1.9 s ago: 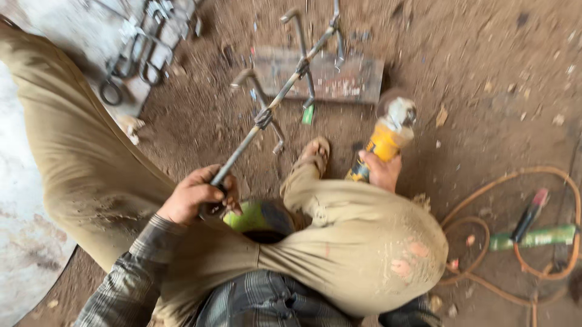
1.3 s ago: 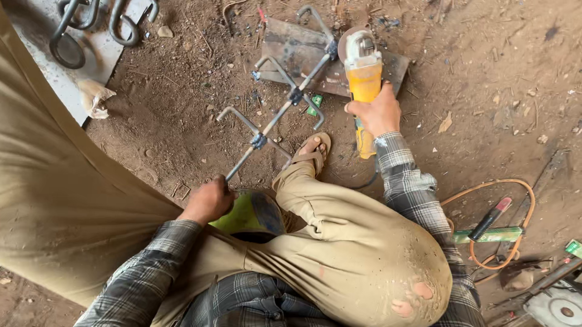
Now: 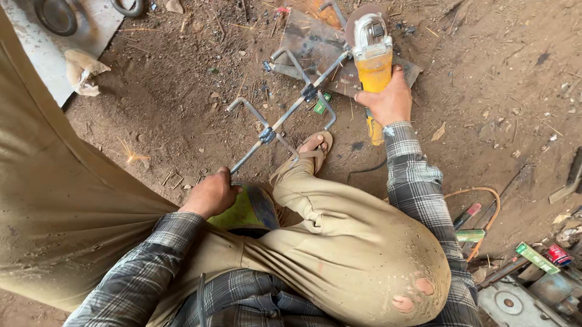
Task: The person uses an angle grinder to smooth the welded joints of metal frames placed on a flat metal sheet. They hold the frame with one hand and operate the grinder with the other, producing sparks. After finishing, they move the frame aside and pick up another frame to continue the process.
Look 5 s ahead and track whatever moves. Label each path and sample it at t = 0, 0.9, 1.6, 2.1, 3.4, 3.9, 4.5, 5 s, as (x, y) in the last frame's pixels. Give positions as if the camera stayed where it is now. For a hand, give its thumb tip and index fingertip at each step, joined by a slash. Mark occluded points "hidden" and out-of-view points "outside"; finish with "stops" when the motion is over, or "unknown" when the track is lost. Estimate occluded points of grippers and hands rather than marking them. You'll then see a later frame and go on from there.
yellow angle grinder: (374, 71) (373, 98) (358, 101) (368, 88) (349, 108) (346, 109) (338, 106) (348, 110)
welded metal hook frame: (309, 92) (308, 91) (305, 83) (305, 84) (309, 77) (313, 74) (315, 77) (321, 67)
left hand: (240, 187)/(225, 180) (240, 189)/(225, 182) (242, 185)/(225, 178) (243, 188)/(227, 180) (248, 173)/(236, 169) (258, 167)/(246, 164) (269, 164)/(257, 161) (273, 161)/(262, 160)
right hand: (359, 94)/(387, 72) (354, 115)/(376, 100) (342, 121)/(368, 106) (349, 108)/(374, 93) (338, 131)/(358, 108) (336, 132)/(362, 110) (327, 130)/(351, 109) (336, 131)/(362, 110)

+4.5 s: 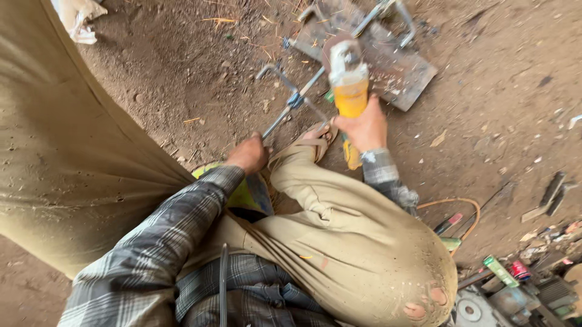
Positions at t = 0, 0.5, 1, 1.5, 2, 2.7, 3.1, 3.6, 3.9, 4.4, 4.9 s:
yellow angle grinder: (350, 95) (358, 102) (365, 100) (376, 66) (377, 51) (394, 76) (373, 105) (355, 97) (358, 94) (350, 90) (362, 84)
welded metal hook frame: (329, 64) (337, 54) (341, 49) (341, 48) (339, 50) (339, 49) (361, 27) (360, 26) (360, 25) (361, 19) (362, 16)
left hand: (270, 146)/(257, 142) (274, 144)/(262, 141) (278, 145)/(265, 142) (277, 144)/(263, 141) (275, 144)/(262, 142) (274, 145)/(263, 140) (301, 119)/(290, 117) (302, 118)/(286, 117) (301, 115)/(287, 117) (303, 115)/(289, 119) (305, 115)/(291, 119)
right hand: (336, 118)/(362, 100) (344, 121)/(373, 104) (345, 119)/(373, 105) (356, 92)/(387, 71) (377, 85)/(406, 46) (370, 97)/(397, 79) (350, 126)/(371, 110) (341, 118)/(366, 104) (338, 117)/(365, 101) (338, 112)/(366, 94) (353, 109)/(384, 84)

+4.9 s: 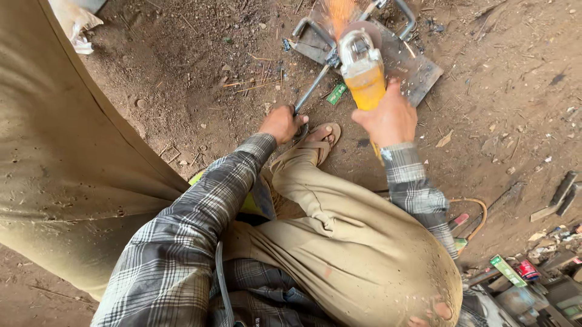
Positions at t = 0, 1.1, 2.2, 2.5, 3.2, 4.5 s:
yellow angle grinder: (366, 86) (382, 127) (361, 108) (369, 109) (360, 112) (382, 128)
welded metal hook frame: (366, 15) (382, 17) (357, 25) (358, 18) (358, 26) (355, 13)
left hand: (307, 117)/(293, 121) (310, 121)/(300, 114) (306, 119)/(291, 111) (305, 122)/(290, 111) (311, 125)/(295, 118) (296, 122)/(289, 110)
right hand: (356, 112)/(388, 85) (356, 150)/(375, 130) (344, 128)/(348, 112) (346, 126)/(358, 113) (341, 131)/(348, 117) (358, 146)/(374, 130)

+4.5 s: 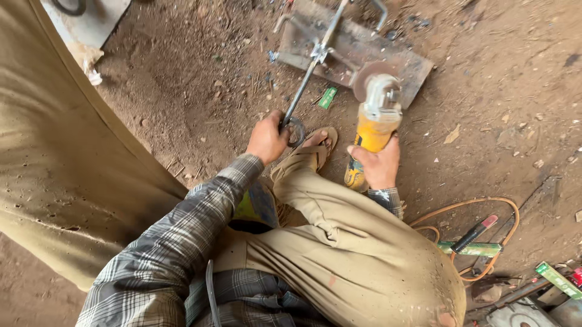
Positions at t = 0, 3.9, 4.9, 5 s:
yellow angle grinder: (375, 127) (414, 127) (333, 122) (332, 120)
right hand: (351, 148)/(367, 130) (388, 139)/(407, 121) (331, 150)/(354, 119) (328, 147)/(351, 118)

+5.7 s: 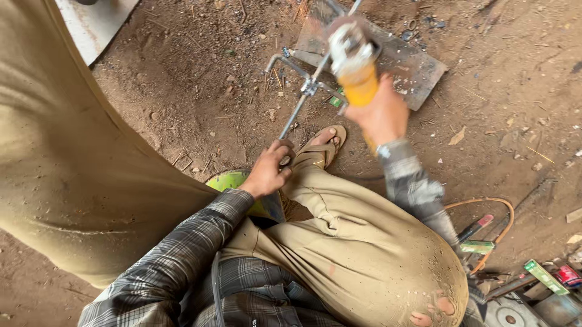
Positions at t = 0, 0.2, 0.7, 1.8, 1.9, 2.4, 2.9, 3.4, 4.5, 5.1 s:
yellow angle grinder: (358, 80) (353, 83) (345, 95) (397, 35) (405, 45) (420, 124) (445, 141) (431, 98) (420, 92) (420, 92)
welded metal hook frame: (333, 44) (347, 23) (346, 27) (341, 28) stops
left hand: (288, 171)/(293, 157) (290, 172)/(294, 159) (289, 170)/(292, 155) (282, 162)/(282, 147) (280, 157)/(282, 139) (359, 169)/(385, 147) (382, 187)/(380, 150) (320, 160)/(320, 145) outside (113, 19)/outside
right hand: (346, 111)/(376, 84) (354, 109)/(376, 77) (349, 118)/(375, 80) (375, 67)/(407, 43) (382, 73)/(413, 55) (402, 121)/(394, 112) (423, 152)/(430, 131) (395, 105)/(436, 98) (453, 126)/(463, 125) (292, 191)/(304, 166)

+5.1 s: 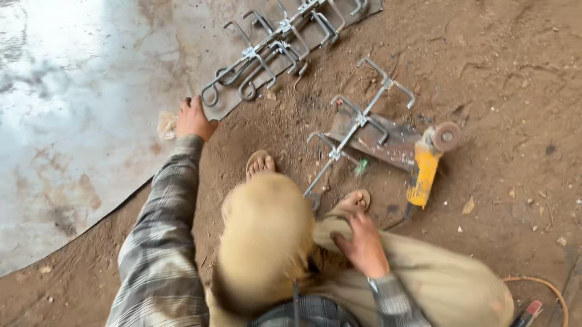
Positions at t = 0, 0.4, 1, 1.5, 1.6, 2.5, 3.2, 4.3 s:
welded metal hook frame: (284, 27) (270, 52) (280, 49) (219, 42) (193, 38) (189, 44) stops
welded metal hook frame: (305, 23) (305, 23) (305, 23) (305, 23) (305, 23) (301, 16) (299, 29) (302, 35)
left hand: (219, 118)/(197, 91) (231, 115)/(220, 96) (248, 103)/(241, 97) (216, 102)/(215, 103) (198, 94)/(196, 92) (271, 94)/(272, 93) (256, 95)/(256, 91) (228, 85)/(218, 74)
right hand: (334, 232)/(343, 211) (332, 235)/(336, 218) (327, 235)/(331, 217) (327, 236)/(330, 218) (327, 236)/(330, 217) (323, 236)/(323, 215) (322, 237)/(322, 217) (323, 238)/(324, 220)

